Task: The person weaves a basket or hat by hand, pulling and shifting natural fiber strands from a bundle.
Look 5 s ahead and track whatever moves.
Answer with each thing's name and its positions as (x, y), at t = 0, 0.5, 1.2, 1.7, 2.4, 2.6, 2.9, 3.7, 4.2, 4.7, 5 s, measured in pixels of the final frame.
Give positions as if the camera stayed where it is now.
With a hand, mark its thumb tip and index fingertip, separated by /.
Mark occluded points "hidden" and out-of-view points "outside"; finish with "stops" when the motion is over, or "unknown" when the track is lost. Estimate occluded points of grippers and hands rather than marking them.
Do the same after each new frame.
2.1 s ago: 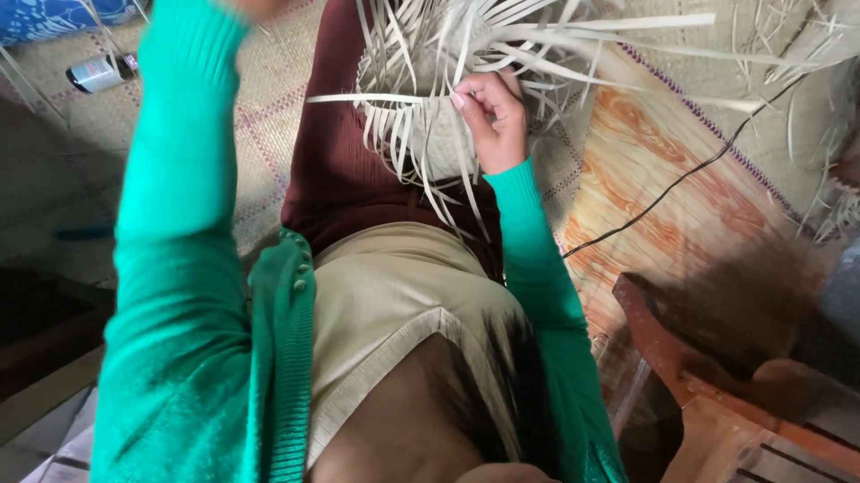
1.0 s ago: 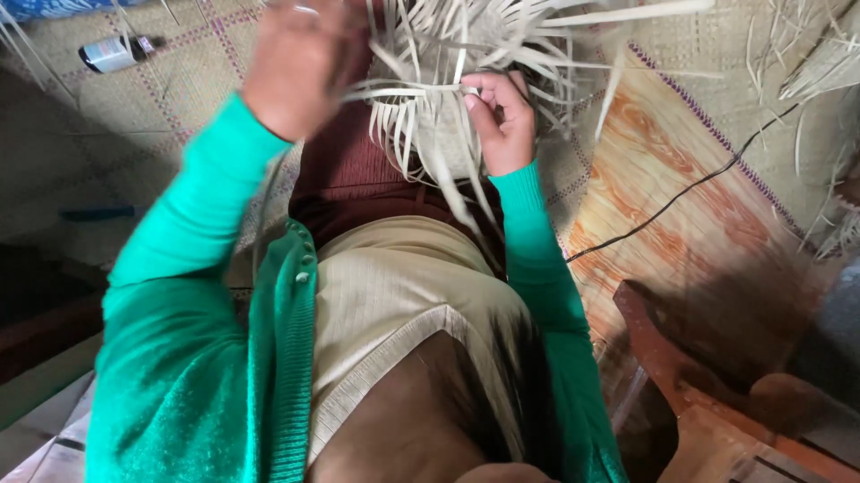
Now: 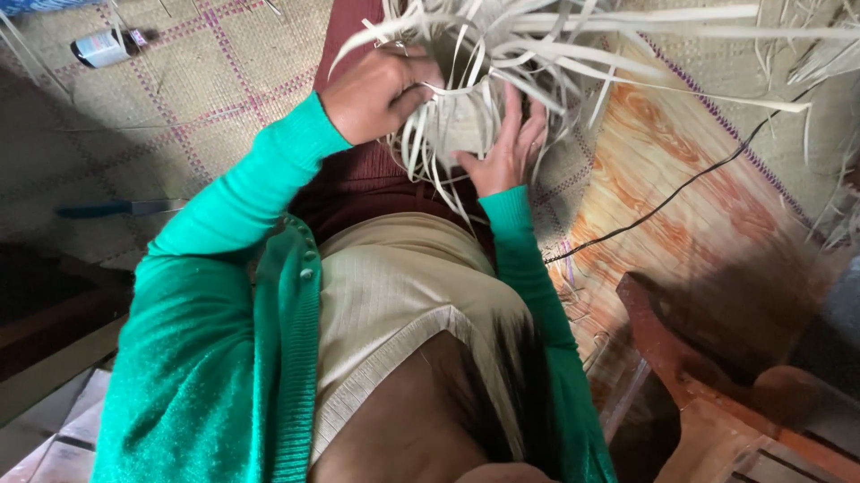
partly woven straw basket with loose strands: (461, 81) (456, 82) (454, 82) (456, 81) (454, 88) (455, 87) (456, 97) (450, 91) (456, 93) stops
left hand: (417, 95)/(430, 91) (404, 103)/(408, 97) (411, 107)/(415, 80) (406, 104)/(403, 108) (412, 101)/(415, 104) (414, 97)/(416, 103) (416, 98)/(421, 99) (416, 107)/(422, 109) (430, 115)/(430, 110) (439, 125)/(436, 112) (439, 122)/(434, 114)
right hand: (457, 157)/(509, 86) (453, 167)/(488, 92) (449, 177)/(490, 108) (495, 37)/(487, 10) (452, 33)/(442, 23) (478, 16)/(466, 12) (438, 73)/(436, 74) (430, 151)/(425, 141) (441, 142)/(435, 136) (470, 117)/(456, 108) (486, 91)/(483, 62)

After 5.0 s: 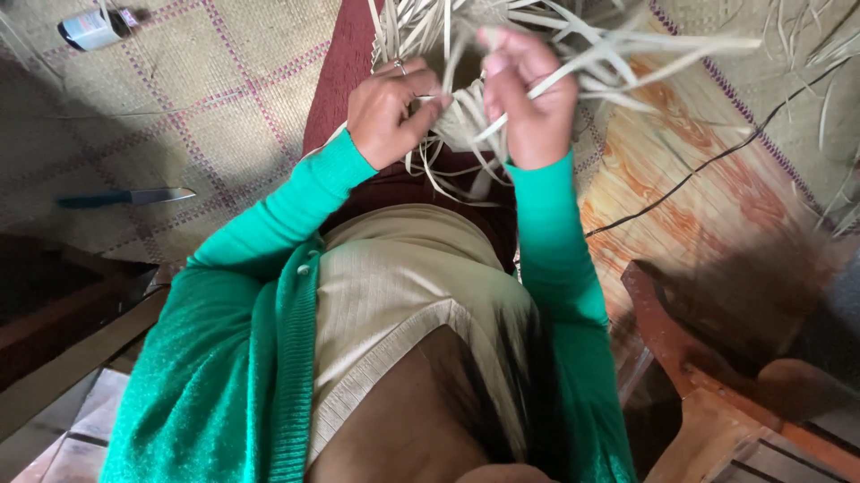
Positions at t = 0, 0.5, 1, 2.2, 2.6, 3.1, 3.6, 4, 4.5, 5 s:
left hand: (439, 104)/(434, 96) (432, 90)/(429, 97) (439, 98)/(435, 98) (441, 103)/(440, 96) (444, 100)/(437, 93) (442, 104)/(437, 106) (444, 90)/(440, 80) (442, 96)/(443, 91) (445, 100)/(443, 98) (448, 85)/(437, 83)
right hand: (490, 69)/(485, 37) (441, 128)/(446, 122) (462, 119)/(469, 112) (463, 117)/(468, 117) (476, 95)/(473, 93) (451, 149)/(453, 143) (458, 125)/(465, 119) (470, 128)/(462, 114) (504, 86)/(502, 48) (776, 90)/(782, 41)

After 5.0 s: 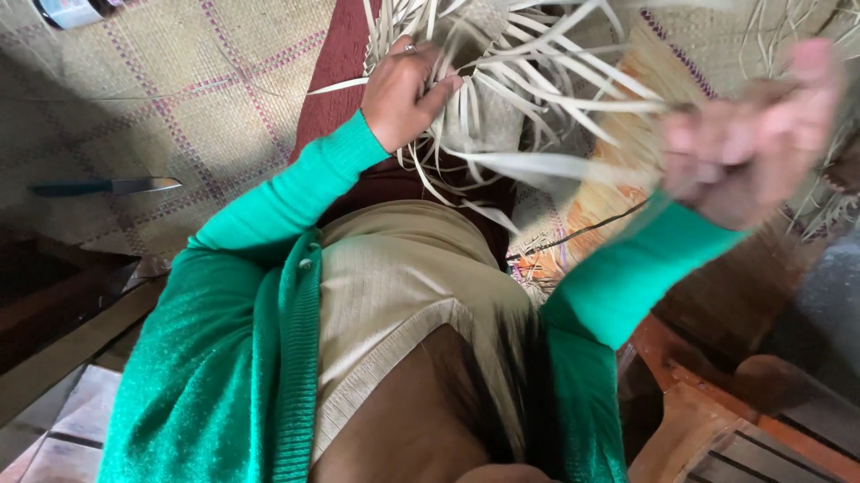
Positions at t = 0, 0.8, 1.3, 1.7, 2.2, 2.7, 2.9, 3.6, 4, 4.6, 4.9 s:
partly woven straw basket with loose strands: (460, 75) (474, 67) (477, 65) (469, 66) (460, 64) (452, 72) stops
left hand: (451, 83)/(440, 80) (476, 83)/(469, 73) (465, 75)/(467, 28) (389, 43)/(404, 36) (366, 61)/(374, 6) (401, 61)/(403, 47) (396, 68)/(398, 60) (420, 77)/(421, 73) (407, 79)/(426, 56) (420, 81)/(414, 82) (421, 94)/(419, 98)
right hand: (777, 103)/(786, 55) (474, 138)/(475, 125) (479, 122)/(469, 108) (487, 89)/(480, 68) (480, 75)/(477, 64) (473, 85)/(472, 72) (472, 85)/(472, 73) (472, 84)/(475, 74) (474, 83)/(477, 70) (481, 99)/(479, 71) (463, 104)/(454, 68)

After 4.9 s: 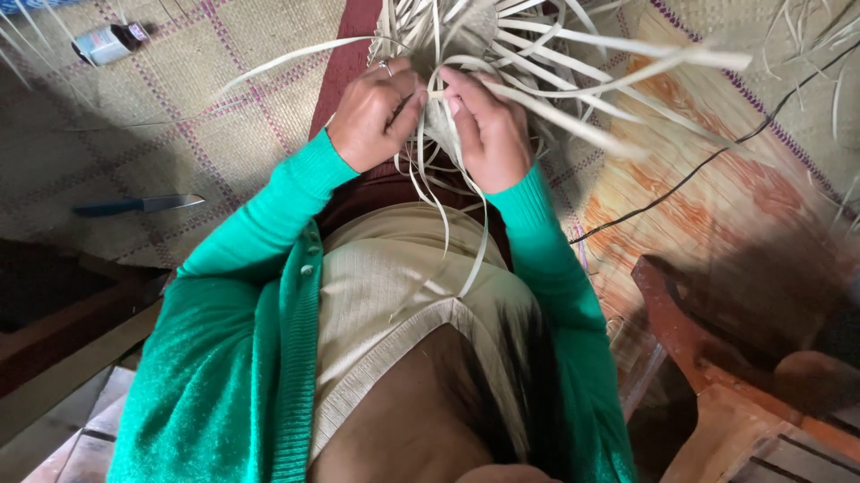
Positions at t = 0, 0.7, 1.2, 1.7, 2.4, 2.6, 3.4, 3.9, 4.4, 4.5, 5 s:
left hand: (416, 99)/(414, 102) (416, 100)/(420, 99) (413, 104)/(421, 106) (425, 103)/(419, 107) (428, 104)/(429, 105) (428, 118)/(435, 108) (439, 114)/(436, 103) (429, 106)/(430, 109) (434, 96)/(414, 112) (429, 94)/(410, 111) (423, 109)/(419, 114)
right hand: (456, 104)/(444, 70) (426, 146)/(421, 139) (427, 143)/(422, 139) (463, 131)/(456, 123) (449, 130)/(442, 123) (462, 122)/(451, 111) (456, 101)/(455, 95) (442, 142)/(443, 134) (476, 120)/(471, 104) (459, 133)/(452, 118) (452, 135)/(452, 119)

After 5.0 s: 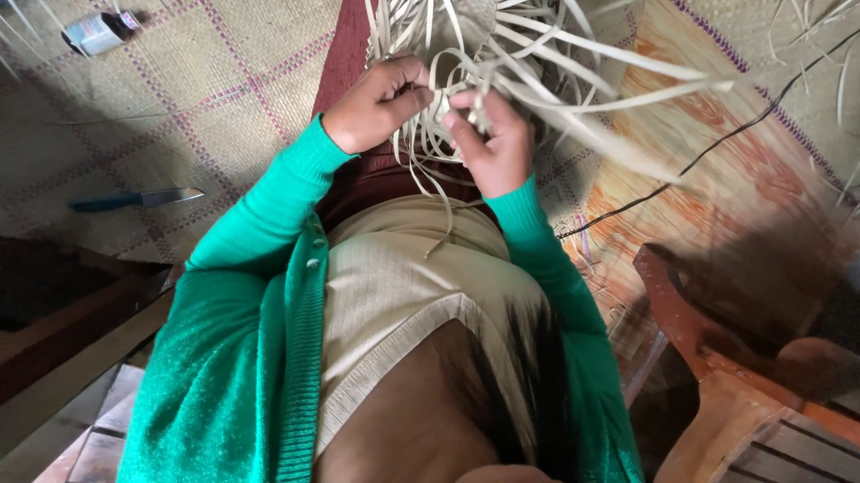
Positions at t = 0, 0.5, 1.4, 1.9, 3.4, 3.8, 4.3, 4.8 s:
left hand: (424, 96)/(420, 102) (430, 91)/(420, 92) (425, 96)/(425, 100) (431, 99)/(422, 103) (440, 113)/(446, 96) (435, 102)/(445, 94) (435, 104)/(440, 95) (440, 97)/(447, 94)
right hand: (454, 124)/(454, 107) (432, 180)/(449, 84) (435, 137)/(434, 132) (453, 129)/(456, 116) (482, 82)/(480, 67) (448, 145)/(449, 134) (456, 133)/(454, 125) (457, 136)/(460, 121)

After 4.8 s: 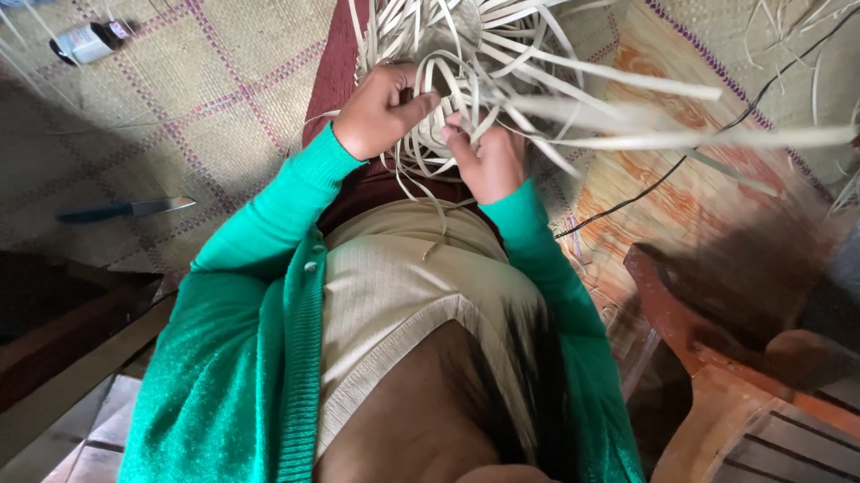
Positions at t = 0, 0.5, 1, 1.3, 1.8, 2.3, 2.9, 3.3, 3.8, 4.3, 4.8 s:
partly woven straw basket with loose strands: (446, 78) (450, 77) (450, 75) (454, 74) (459, 71) (469, 66) (467, 72) (454, 75) (465, 74) (456, 67) (454, 58)
left hand: (430, 101)/(437, 98) (439, 105)/(439, 99) (436, 103)/(437, 98) (447, 82)/(434, 92) (455, 80)/(442, 82) (464, 77)/(449, 90) (432, 60)/(423, 66) (387, 89)/(400, 88) (411, 157)/(422, 151) (382, 63)/(371, 66) (394, 79)/(400, 48)
right hand: (448, 139)/(450, 125) (484, 110)/(468, 92) (522, 90)/(504, 47) (653, 82)/(759, 15) (487, 118)/(486, 106) (407, 136)/(397, 119) (421, 140)/(423, 139) (439, 138)/(466, 110) (438, 131)/(455, 127) (446, 135)/(457, 124) (447, 134)/(461, 112)

